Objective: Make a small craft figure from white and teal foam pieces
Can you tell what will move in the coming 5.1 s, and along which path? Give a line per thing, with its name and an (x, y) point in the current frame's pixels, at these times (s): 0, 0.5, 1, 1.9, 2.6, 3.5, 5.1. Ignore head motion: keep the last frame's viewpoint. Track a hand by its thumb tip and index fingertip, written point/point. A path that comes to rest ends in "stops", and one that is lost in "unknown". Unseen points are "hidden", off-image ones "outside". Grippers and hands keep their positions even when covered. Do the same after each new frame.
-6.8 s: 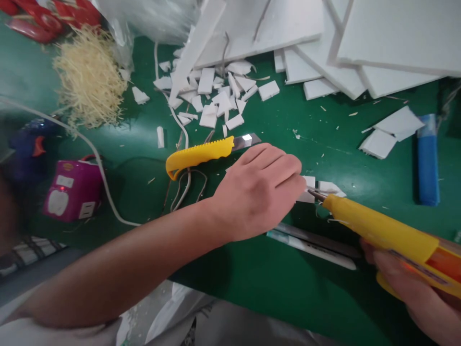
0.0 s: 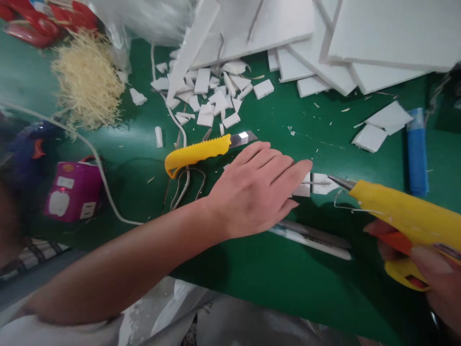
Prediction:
yellow hot glue gun: (414, 223) (456, 239) (394, 236) (391, 217) (394, 226) (384, 228) (372, 227)
white and teal pen: (311, 243) (311, 243) (311, 243) (317, 245) (300, 262) stops
grey pen: (313, 233) (313, 233) (313, 233) (318, 236) (301, 251) stops
left hand: (296, 194)/(308, 165) (283, 196)/(296, 168) (272, 194)/(285, 164) (294, 241)/(298, 228) (262, 192)/(279, 168) (279, 189)/(290, 165) (270, 183)/(276, 171)
right hand: (390, 242)/(371, 235) (392, 240)/(378, 230) (340, 235)/(331, 231) (358, 218)/(342, 223) (359, 232)/(341, 230) (346, 228)/(329, 224) (339, 232)/(326, 227)

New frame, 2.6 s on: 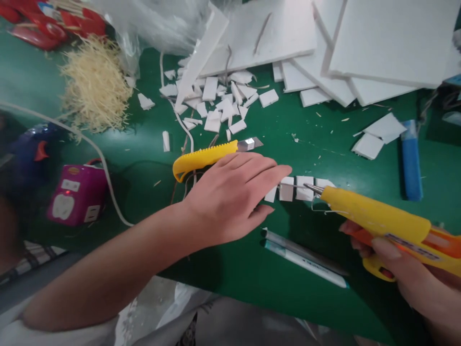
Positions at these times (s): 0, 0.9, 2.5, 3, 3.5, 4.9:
yellow hot glue gun: (395, 229) (385, 231) (374, 231) (375, 231) (375, 231) hidden
left hand: (270, 196)/(286, 173) (286, 194)/(296, 170) (277, 188)/(283, 176) (274, 180)/(272, 185) (275, 189)/(285, 175) (276, 180)/(273, 186)
right hand: (363, 235)/(345, 233) (349, 231)/(333, 227) (344, 235)/(330, 231) unknown

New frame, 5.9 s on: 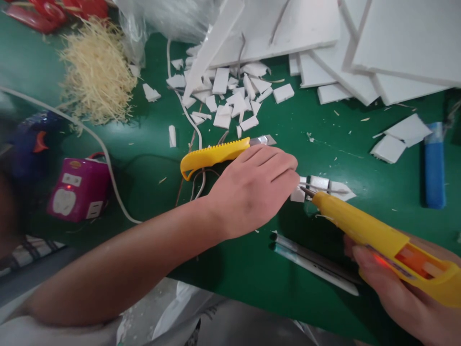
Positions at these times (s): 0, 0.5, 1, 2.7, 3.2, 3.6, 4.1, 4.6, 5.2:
yellow hot glue gun: (385, 243) (391, 243) (391, 242) (412, 243) (402, 245) (394, 246) (383, 249) (372, 247) (361, 238)
left hand: (292, 181)/(286, 187) (291, 181)/(286, 187) (289, 180)/(285, 188) (327, 246)/(334, 220) (372, 318)/(389, 251) (316, 222)/(292, 229) (278, 194)/(286, 174) (270, 184)/(267, 181) (259, 188)/(263, 185)
right hand: (346, 245)/(354, 263) (356, 244)/(349, 249) (356, 241)/(363, 255) (375, 254)/(357, 242) unknown

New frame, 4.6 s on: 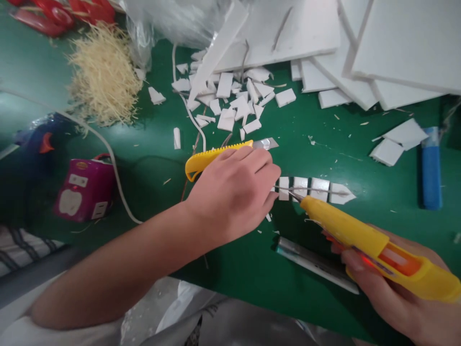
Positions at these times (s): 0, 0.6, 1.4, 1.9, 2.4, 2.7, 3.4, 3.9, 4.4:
yellow hot glue gun: (372, 246) (361, 237) (364, 244) (363, 242) stops
left hand: (273, 185)/(270, 182) (262, 189)/(265, 186) (266, 181)/(268, 186) (270, 180)/(268, 190) (273, 179)/(270, 192) (274, 178)/(272, 190) (273, 178)/(269, 193) stops
right hand: (339, 245)/(346, 261) (331, 240)/(331, 253) (330, 241)/(328, 243) (324, 241)/(325, 241) (330, 240)/(336, 256) (329, 238)/(335, 255) (330, 243)/(339, 260) (336, 241)/(333, 252) (328, 243)/(323, 245)

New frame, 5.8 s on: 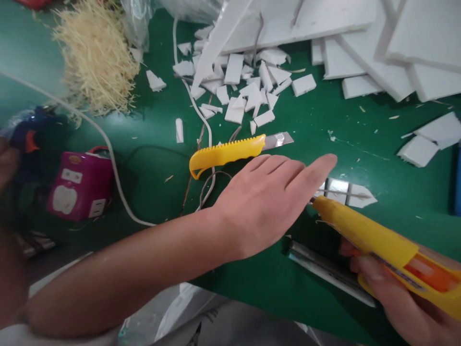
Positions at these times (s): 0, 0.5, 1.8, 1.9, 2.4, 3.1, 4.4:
yellow hot glue gun: (393, 252) (403, 254) (393, 252) stops
left hand: (300, 189)/(326, 160) (297, 187)/(325, 162) (298, 192)/(292, 190) (300, 194)/(304, 180) (296, 187)/(305, 178) (300, 197)/(295, 194) (300, 195)/(291, 195)
right hand: (354, 252)/(356, 261) (364, 257)/(357, 262) (360, 252)/(359, 263) (363, 249)/(363, 264) (362, 251)/(360, 263) (360, 251)/(360, 264) (359, 247)/(377, 273)

